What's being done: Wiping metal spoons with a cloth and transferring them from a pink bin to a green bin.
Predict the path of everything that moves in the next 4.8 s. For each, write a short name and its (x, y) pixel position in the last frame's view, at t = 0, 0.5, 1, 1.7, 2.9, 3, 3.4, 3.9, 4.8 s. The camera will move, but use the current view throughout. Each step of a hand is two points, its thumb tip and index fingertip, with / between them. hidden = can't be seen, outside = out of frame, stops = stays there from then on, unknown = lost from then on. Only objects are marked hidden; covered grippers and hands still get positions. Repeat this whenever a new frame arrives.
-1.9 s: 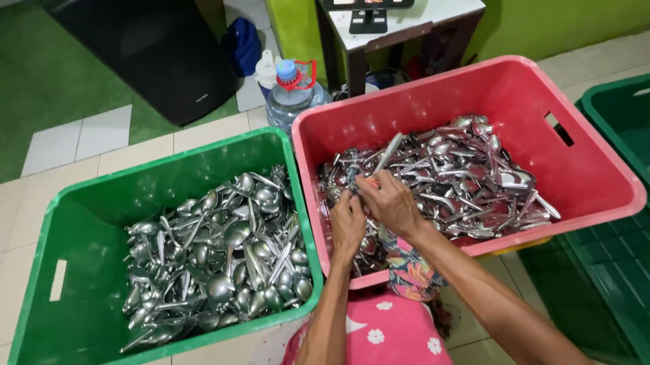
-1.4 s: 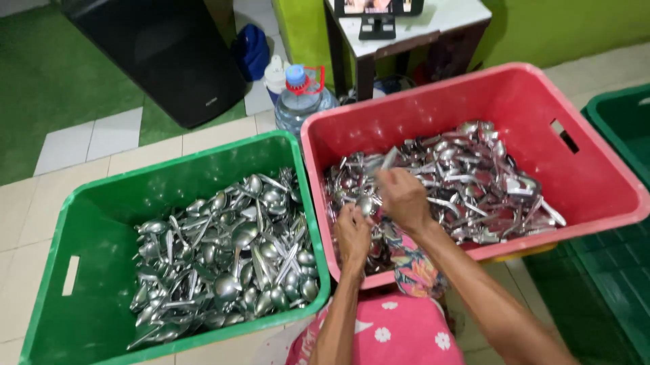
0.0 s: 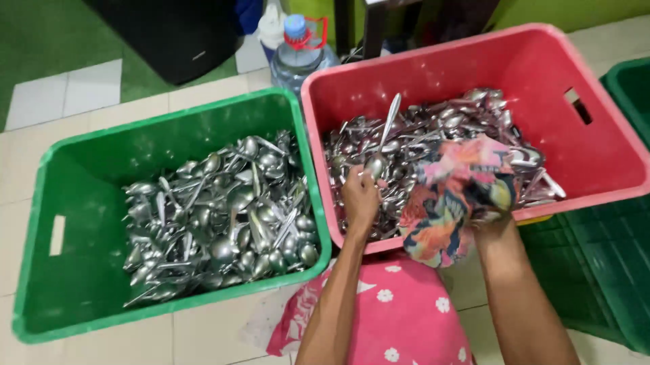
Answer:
floral cloth: (457, 198) (411, 207) (414, 213) (438, 212) (418, 213) (418, 214) (416, 221) (411, 227) (417, 218)
metal spoon: (384, 140) (390, 167) (396, 190) (430, 126) (383, 155) (385, 158) hidden hidden (450, 134)
left hand: (368, 178)/(370, 172) (387, 187)/(394, 186) (381, 192)/(387, 194) (436, 230)/(425, 240) (377, 178)/(391, 181) (381, 179)/(391, 190) (394, 188)/(400, 201) (389, 191)/(395, 203) (376, 185)/(393, 187)
right hand: (463, 181)/(452, 188) (409, 176)/(403, 167) (434, 175)/(430, 176) (452, 173)/(455, 171) (415, 168)/(415, 159) (412, 170)/(411, 163) (414, 165)/(415, 160) (391, 176)/(400, 155) (424, 147)/(425, 137)

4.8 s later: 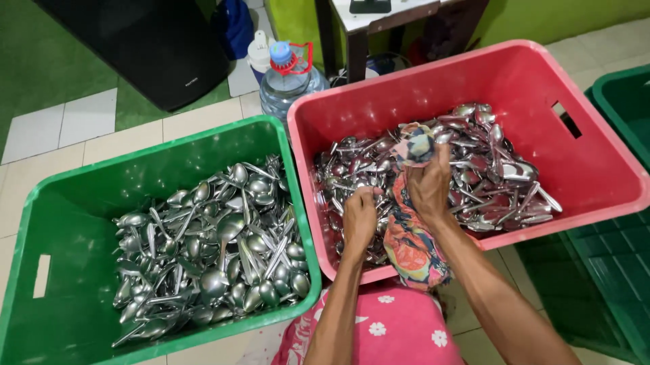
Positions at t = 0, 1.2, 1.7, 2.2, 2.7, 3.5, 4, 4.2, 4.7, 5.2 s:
floral cloth: (411, 228) (416, 253) (420, 234) (412, 243) (412, 246) (409, 232) (415, 240) (412, 238) (408, 252) (412, 249)
metal spoon: (439, 140) hidden hidden hidden hidden (390, 167) (414, 143) (410, 142) (350, 171) (332, 177)
left hand: (366, 196)/(384, 197) (390, 201)/(393, 205) (401, 202)/(405, 210) (383, 190)/(390, 203) (372, 192)/(379, 193) (386, 189)/(393, 194) (404, 212)/(405, 205) (400, 196)/(393, 211) (341, 159)/(357, 158) (311, 157)/(334, 152)
right hand: (413, 155)/(414, 144) (396, 172)/(398, 178) (438, 164)/(430, 168) (403, 163)/(391, 145) (387, 173)/(376, 161) (403, 165)/(396, 175) (418, 160)/(412, 162) (417, 166)/(412, 169) (374, 194)/(376, 206) (391, 185)/(381, 198)

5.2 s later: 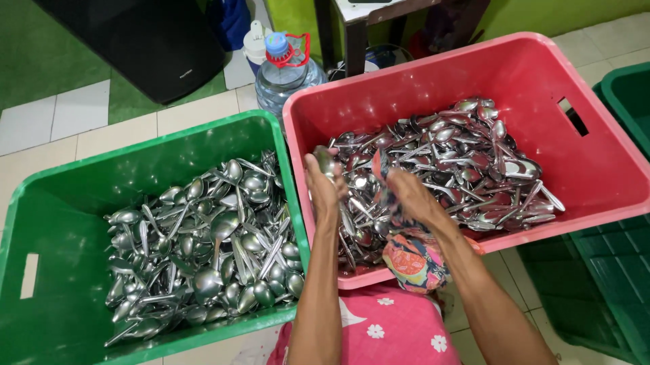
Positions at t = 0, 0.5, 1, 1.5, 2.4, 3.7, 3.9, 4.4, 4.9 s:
floral cloth: (410, 248) (409, 258) (411, 259) (413, 246) (448, 232) (466, 226) (468, 226) (465, 233) (460, 234)
metal spoon: (328, 174) (366, 182) (371, 182) (357, 181) hidden hidden hidden hidden hidden
left hand: (306, 155)/(331, 149) (357, 171)/(370, 183) (360, 180)/(363, 164) (353, 180)/(350, 163) (412, 171)/(416, 155) (423, 214)/(421, 183) (394, 219)/(389, 187) (373, 188)/(371, 174) (408, 187)/(405, 183)
right hand: (389, 183)/(379, 197) (382, 168)/(382, 169) (382, 167)/(373, 161) (420, 154)/(416, 147) (487, 152)/(484, 144) (518, 152)/(518, 147) (517, 152)/(516, 146) (514, 152)/(515, 146) (503, 148)/(503, 148)

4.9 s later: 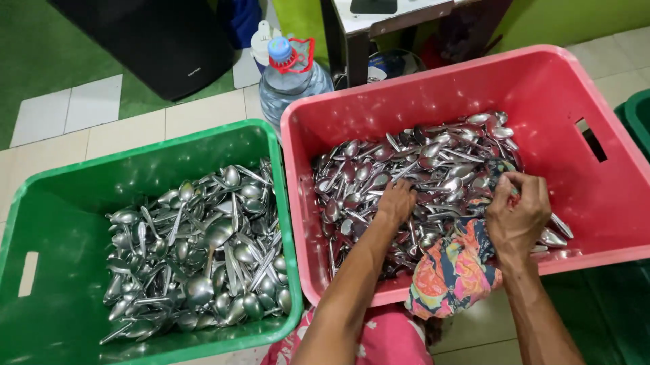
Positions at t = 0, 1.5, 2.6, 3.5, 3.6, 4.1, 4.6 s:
floral cloth: (455, 266) (434, 284) (434, 289) (431, 284) (430, 284) (429, 277) (427, 268)
metal spoon: hidden (367, 203) (363, 212) (372, 207) (374, 200) (374, 197) (403, 176)
left hand: (408, 203)/(405, 199) (361, 215)/(372, 226) (357, 219)/(366, 220) (359, 218)/(369, 222) (358, 218)/(368, 221) (360, 218)/(370, 220) (419, 255)/(413, 252)
right hand: (506, 178)/(508, 178) (378, 192)/(371, 183) (372, 205)/(373, 204) (382, 188)/(382, 189) (394, 179)/(391, 179) (395, 186)/(392, 177) (414, 171)/(411, 175)

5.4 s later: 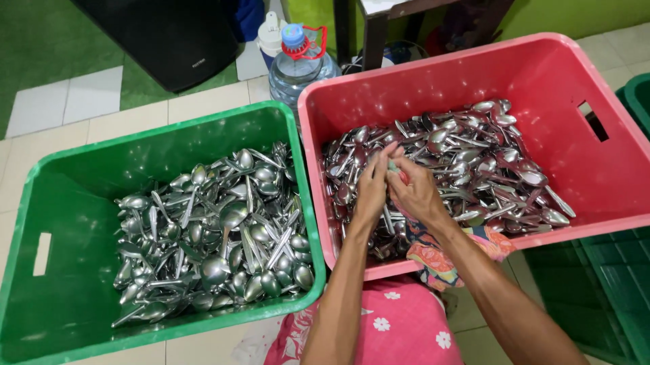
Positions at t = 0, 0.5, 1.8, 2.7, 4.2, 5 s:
metal spoon: (380, 165) (355, 174) (366, 161) (363, 164) (363, 162) (371, 176)
left hand: (387, 157)/(395, 143) (336, 147)/(359, 147) (339, 155)/(345, 160) (361, 163)/(376, 163) (352, 164)/(355, 166) (352, 155)/(375, 154)
right hand: (385, 174)/(382, 173) (372, 197)/(356, 193) (396, 167)/(392, 151) (380, 177)/(367, 167) (382, 178)/(373, 155) (381, 177)/(375, 152)

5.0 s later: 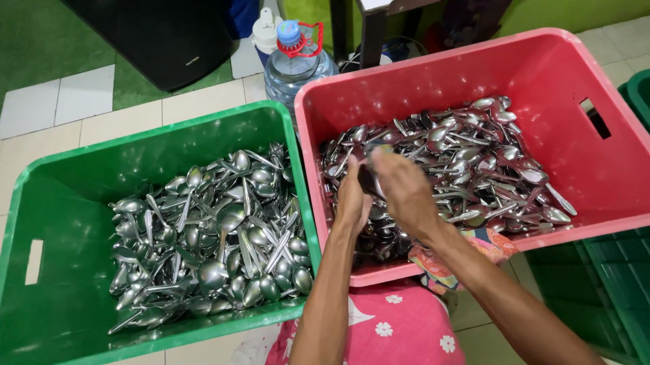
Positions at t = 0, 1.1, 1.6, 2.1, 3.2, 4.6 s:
floral cloth: (447, 259) (445, 260) (440, 229) (451, 220) (443, 225) (433, 251)
metal spoon: (368, 177) (350, 177) (306, 168) hidden hidden hidden
left hand: (349, 157)/(372, 155) (325, 152)/(334, 137) (275, 151)/(277, 143) (264, 160)/(255, 148) (361, 201)/(360, 203) (359, 181)/(362, 180)
right hand: (378, 179)/(372, 153) (369, 191)/(372, 186) (415, 186)/(408, 187) (448, 169)/(460, 169) (431, 170)/(442, 171) (391, 174)/(389, 165)

